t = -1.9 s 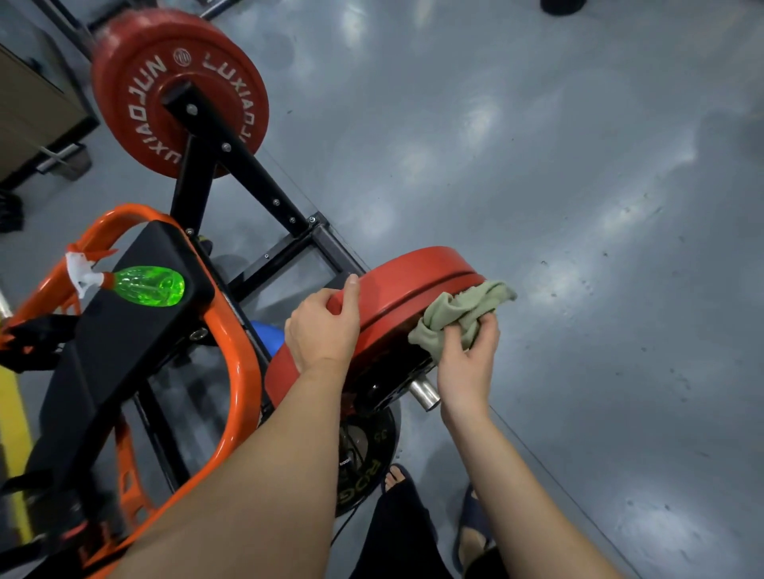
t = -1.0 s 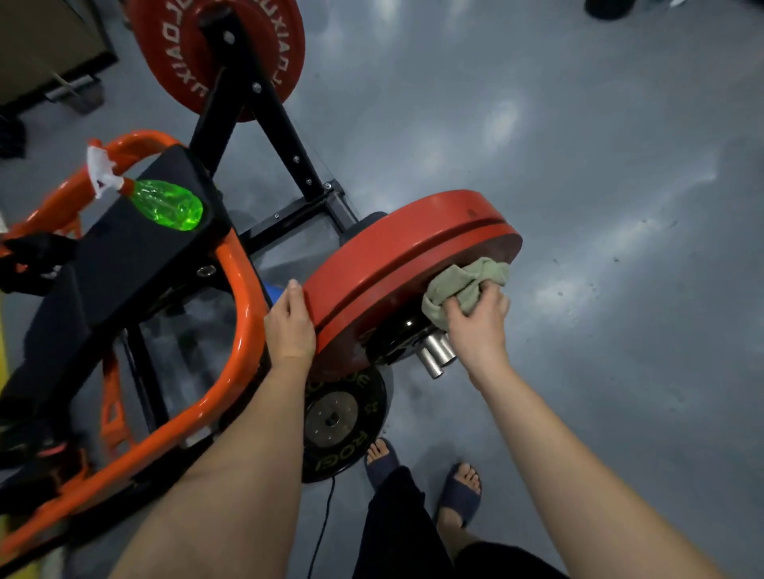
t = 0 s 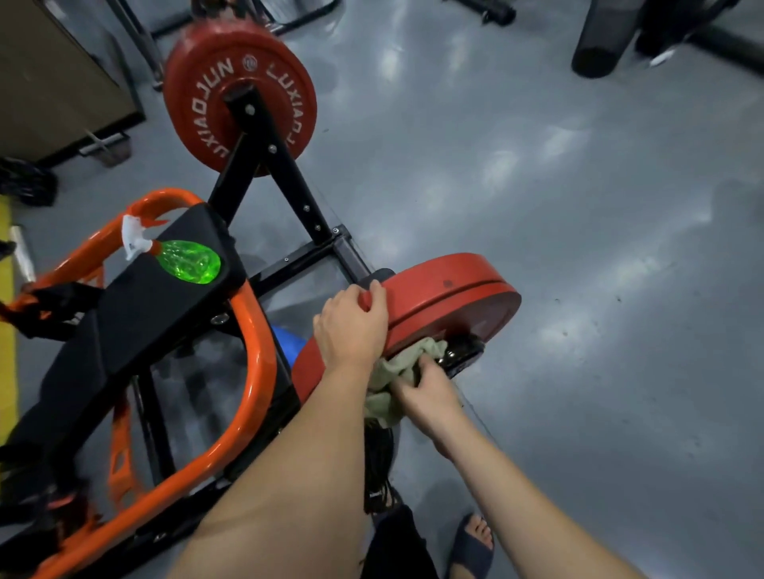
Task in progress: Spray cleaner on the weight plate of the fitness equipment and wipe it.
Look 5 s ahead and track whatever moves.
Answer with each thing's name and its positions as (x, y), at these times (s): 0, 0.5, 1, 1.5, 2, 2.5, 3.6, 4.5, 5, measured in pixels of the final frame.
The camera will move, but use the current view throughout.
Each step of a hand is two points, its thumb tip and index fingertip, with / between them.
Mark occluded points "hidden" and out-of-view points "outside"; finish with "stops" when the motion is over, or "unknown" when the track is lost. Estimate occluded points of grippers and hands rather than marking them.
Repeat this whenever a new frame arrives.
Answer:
light green cloth: (396, 372) (455, 335) (489, 317) (423, 355) (403, 367) (448, 344) (441, 347) (432, 354) (493, 313)
red weight plate: (403, 320) (397, 321) (398, 322) (403, 318) (403, 318) (402, 316) (396, 325) (384, 341) (393, 327)
left hand: (372, 281)/(369, 314) (374, 280)/(369, 308) (372, 279)/(370, 306) (372, 278)/(372, 307) (370, 278)/(372, 306) (372, 278)/(372, 310) (333, 305)/(342, 330) (374, 272)/(380, 283) (391, 272)/(385, 289)
right hand: (396, 375)/(395, 358) (475, 316)/(473, 310) (505, 303)/(511, 291) (415, 367)/(423, 333) (408, 350)/(391, 357) (468, 320)/(458, 316) (444, 340)/(465, 314) (414, 359)/(432, 333) (498, 303)/(513, 287)

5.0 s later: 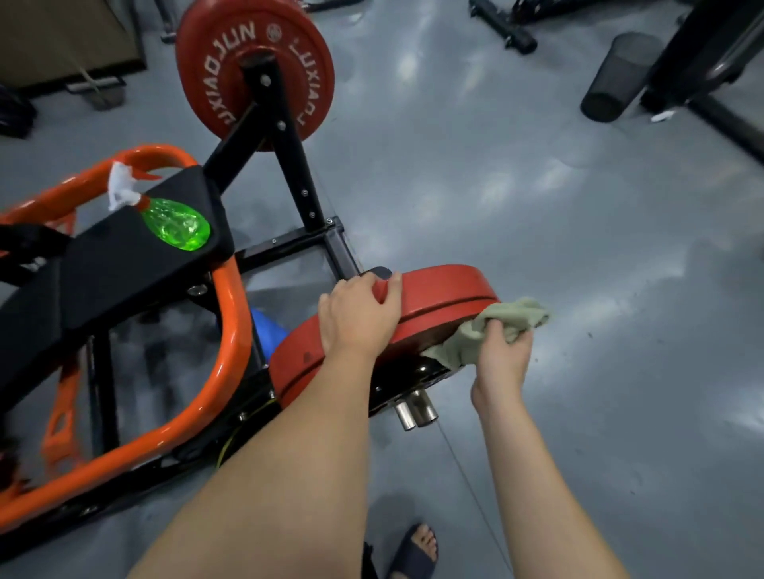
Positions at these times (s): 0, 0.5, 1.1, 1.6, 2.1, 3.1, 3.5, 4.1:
light green cloth: (487, 330) (473, 340) (449, 346) (422, 352) (418, 365) (411, 361) (396, 387) (478, 395)
red weight plate: (386, 327) (391, 317) (394, 314) (394, 317) (389, 327) (372, 341) (383, 341) (415, 351)
left hand: (395, 271)/(384, 287) (387, 268)/(379, 292) (391, 268)/(380, 290) (391, 265)/(380, 286) (383, 272)/(374, 287) (305, 326)/(311, 339) (362, 285)/(362, 293) (473, 335)/(450, 258)
right hand: (493, 320)/(510, 307) (494, 324)/(501, 326) (479, 322)/(472, 320) (432, 341)/(453, 326) (395, 380)/(414, 366) (421, 356)/(416, 351) (414, 378)/(411, 369) (503, 391)/(488, 377)

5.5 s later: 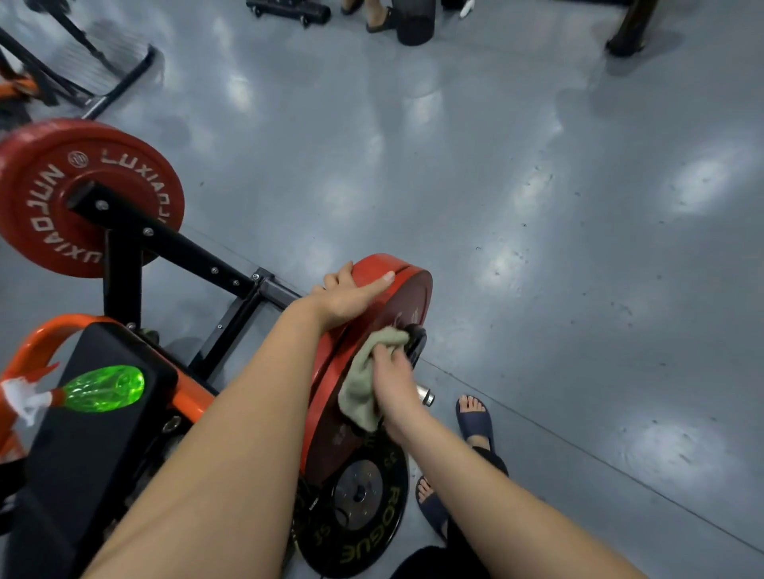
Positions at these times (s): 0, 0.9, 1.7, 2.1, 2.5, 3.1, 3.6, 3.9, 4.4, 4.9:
light green cloth: (368, 376) (419, 320) (383, 369) (358, 410) (366, 377) (383, 358) (413, 290) (393, 344) (396, 324) (428, 281)
red weight plate: (358, 352) (362, 328) (349, 368) (337, 375) (330, 381) (336, 378) (330, 377) (336, 371) (367, 332) (371, 308)
left hand: (394, 276)/(349, 264) (408, 293)/(365, 250) (363, 359)/(315, 309) (335, 438)/(277, 390) (303, 376)/(285, 382) (347, 391)/(291, 346) (348, 387)/(293, 342) (346, 390)/(292, 347) (407, 259)/(368, 244) (430, 272)/(382, 252)
right hand: (373, 343)/(371, 339) (437, 290)/(435, 285) (368, 371)/(378, 359) (359, 388)/(356, 384) (356, 386)/(355, 366) (378, 377)/(372, 352) (388, 325)/(401, 303) (385, 376)/(390, 358) (396, 350)/(395, 325) (419, 300)/(415, 290)

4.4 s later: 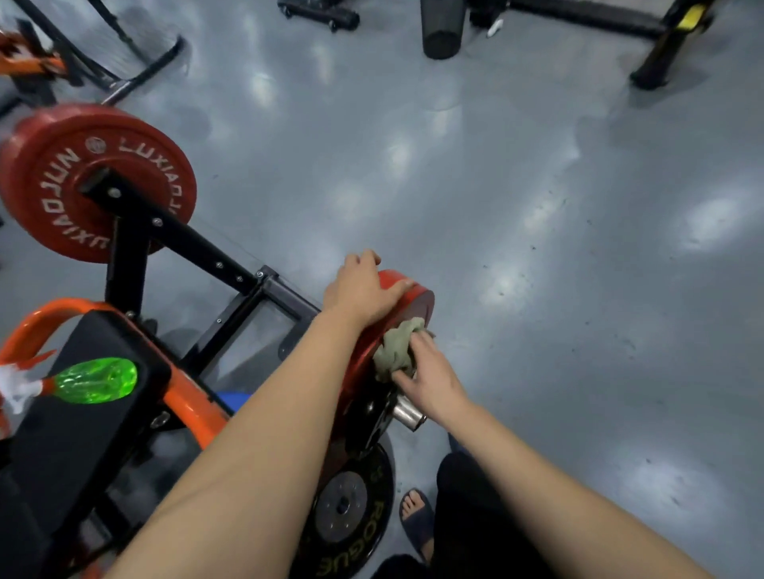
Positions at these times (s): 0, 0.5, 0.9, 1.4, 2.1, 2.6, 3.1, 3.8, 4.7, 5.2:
light green cloth: (398, 346) (434, 303) (419, 312) (408, 344) (387, 314) (372, 390) (370, 391) (383, 386) (411, 365) (399, 379)
red weight plate: (368, 352) (373, 328) (375, 330) (364, 355) (319, 398) (333, 390) (336, 381) (337, 382) (364, 346) (353, 357)
left hand: (415, 282)/(376, 262) (437, 296)/(390, 269) (427, 291)/(380, 271) (414, 315)/(368, 294) (268, 416)/(259, 428) (341, 360)/(305, 337) (355, 383)/(308, 333) (357, 365)/(309, 330) (412, 316)/(398, 251) (399, 331)/(358, 282)
right hand: (395, 373)/(397, 346) (422, 322)/(419, 310) (406, 332)/(405, 312) (390, 373)/(394, 352) (386, 317)/(395, 306) (383, 367)/(392, 359) (393, 360)/(400, 355) (375, 389)/(388, 390) (398, 362)/(418, 350) (398, 378)/(408, 354)

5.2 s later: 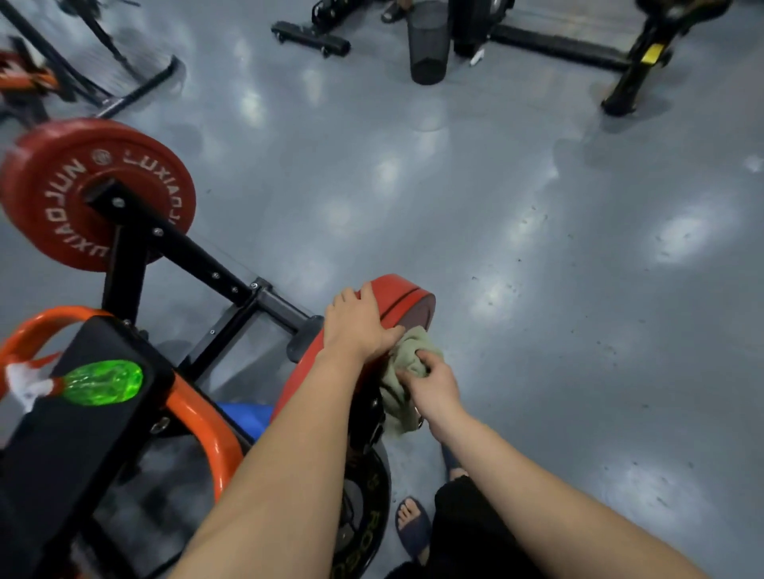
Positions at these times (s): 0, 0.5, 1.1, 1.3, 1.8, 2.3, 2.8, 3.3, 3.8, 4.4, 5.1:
light green cloth: (405, 374) (383, 394) (385, 385) (401, 368) (413, 260) (405, 161) (303, 181) (187, 286) (95, 368) (196, 392) (361, 196)
green spray bottle: (88, 383) (88, 383) (88, 383) (88, 383) (88, 383) (88, 383) (88, 383) (88, 383) (69, 391) (133, 353) (321, 246)
red weight plate: (361, 353) (349, 367) (346, 372) (347, 375) (367, 358) stops
left hand: (404, 327)/(365, 283) (340, 440)/(294, 368) (304, 380)/(299, 381) (308, 365)/(299, 369) (403, 224)/(404, 236) (381, 121)/(385, 144) (266, 182)/(283, 171) (155, 289)/(154, 279) (76, 385)/(61, 379) (189, 410)/(172, 406) (364, 204)/(360, 192)
right hand: (404, 372)/(412, 350) (386, 367)/(391, 350) (384, 359)/(393, 350) (411, 337)/(409, 337) (414, 239)/(410, 230) (428, 187)/(400, 166) (339, 180)/(302, 169) (183, 241)/(151, 257) (45, 381)/(22, 334) (57, 335)/(54, 333) (274, 233)/(290, 241)

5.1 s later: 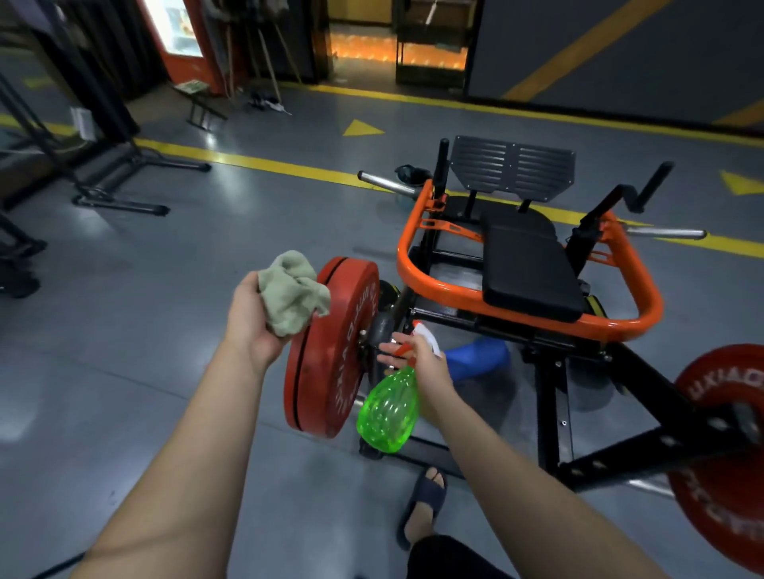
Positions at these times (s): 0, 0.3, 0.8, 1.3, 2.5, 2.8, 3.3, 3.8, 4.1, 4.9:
light green cloth: (291, 293) (272, 300) (297, 286) (435, 215) (424, 220) (368, 244) (365, 304) (359, 328) (360, 309) (351, 352)
green spray bottle: (395, 396) (401, 438) (416, 446) (496, 300) (542, 256) (537, 260) stops
left hand: (285, 283)/(284, 278) (260, 288)/(267, 284) (282, 275)/(293, 268) (451, 201)/(431, 208) (423, 202)/(432, 217) (379, 211)/(385, 236) (343, 270)/(335, 266) (348, 272)/(334, 261) stops
right hand: (408, 335)/(395, 341) (395, 382)/(384, 383) (399, 390)/(398, 400) (491, 256)/(490, 265) (506, 266)/(537, 266) (357, 248)/(371, 226) (359, 310)/(367, 291) (353, 330)/(361, 314) (353, 324)/(353, 308) (346, 361)/(349, 342)

